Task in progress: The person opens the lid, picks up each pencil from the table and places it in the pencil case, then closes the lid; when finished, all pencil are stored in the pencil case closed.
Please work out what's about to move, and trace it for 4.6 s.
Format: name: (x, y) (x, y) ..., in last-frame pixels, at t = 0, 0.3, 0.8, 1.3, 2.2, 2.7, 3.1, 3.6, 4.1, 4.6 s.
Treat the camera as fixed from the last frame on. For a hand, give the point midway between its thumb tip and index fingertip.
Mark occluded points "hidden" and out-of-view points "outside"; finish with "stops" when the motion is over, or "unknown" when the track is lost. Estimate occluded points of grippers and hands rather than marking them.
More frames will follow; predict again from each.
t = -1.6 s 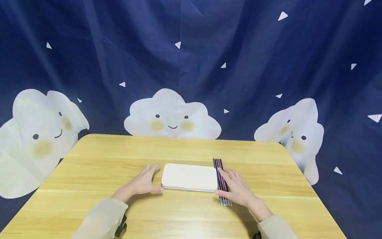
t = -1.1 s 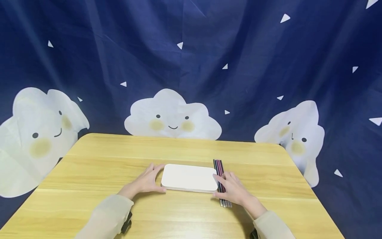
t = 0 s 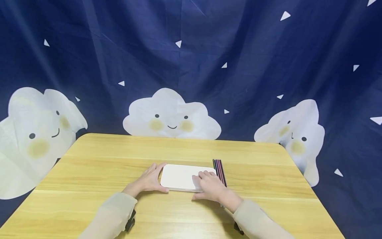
right hand: (192, 188) (188, 189) (189, 188) (189, 184) (189, 184) (188, 183) (189, 183) (189, 184) (191, 181) (204, 177)

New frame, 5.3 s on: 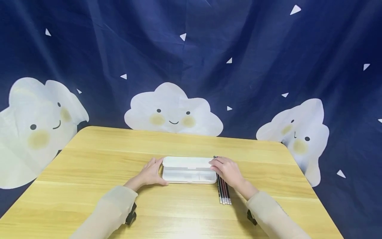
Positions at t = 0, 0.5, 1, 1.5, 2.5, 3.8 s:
white hinged pencil case: (190, 170) (189, 168) (189, 165) stops
right hand: (209, 166) (209, 156) (209, 148) (210, 143) (211, 142) (217, 144)

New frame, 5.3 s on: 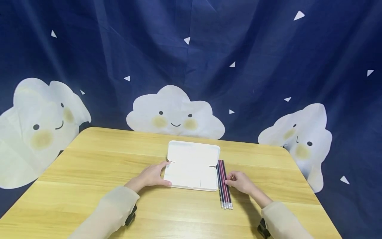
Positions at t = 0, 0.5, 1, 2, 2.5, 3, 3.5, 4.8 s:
dark blue pencil: (228, 184) (229, 184) (234, 183) (234, 162) (217, 164) (201, 169) (192, 171) hidden
right hand: (226, 183) (228, 184) (234, 185) (233, 163) (218, 167) (205, 171) (197, 173) (209, 166)

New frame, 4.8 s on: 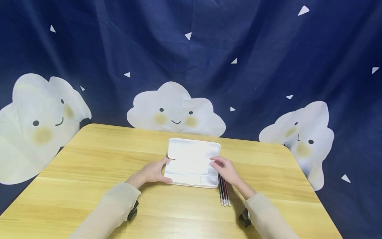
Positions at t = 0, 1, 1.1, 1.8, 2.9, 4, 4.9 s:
red pencil: (226, 187) (226, 187) (228, 182) (236, 180) (234, 160) (200, 169) (192, 168)
right hand: (210, 163) (224, 172) (225, 172) (231, 173) (231, 155) (198, 170) (187, 170)

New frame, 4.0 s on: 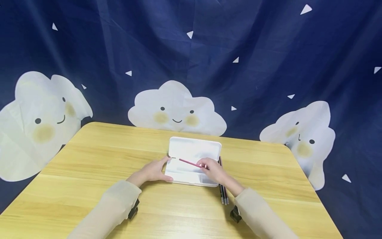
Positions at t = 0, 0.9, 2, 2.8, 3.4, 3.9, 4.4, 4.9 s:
red pencil: (201, 167) (193, 166) (191, 170) stops
red pencil: (226, 193) (226, 193) (226, 193) (226, 193) (226, 193) (226, 193) (226, 179) (232, 176)
right hand: (198, 169) (188, 168) (192, 170) (202, 166) (215, 169) (220, 174) (221, 176) (229, 175)

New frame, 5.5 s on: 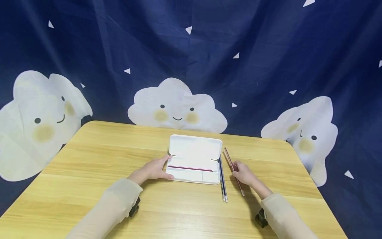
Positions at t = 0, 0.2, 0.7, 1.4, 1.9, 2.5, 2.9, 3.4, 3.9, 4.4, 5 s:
red pencil: (235, 171) (236, 167) (236, 156) (225, 156) (207, 162) (194, 164) (192, 164) stops
right hand: (232, 171) (234, 166) (235, 155) (224, 156) (209, 164) (197, 166) (192, 166) (194, 166) (196, 168) (201, 166) (216, 168)

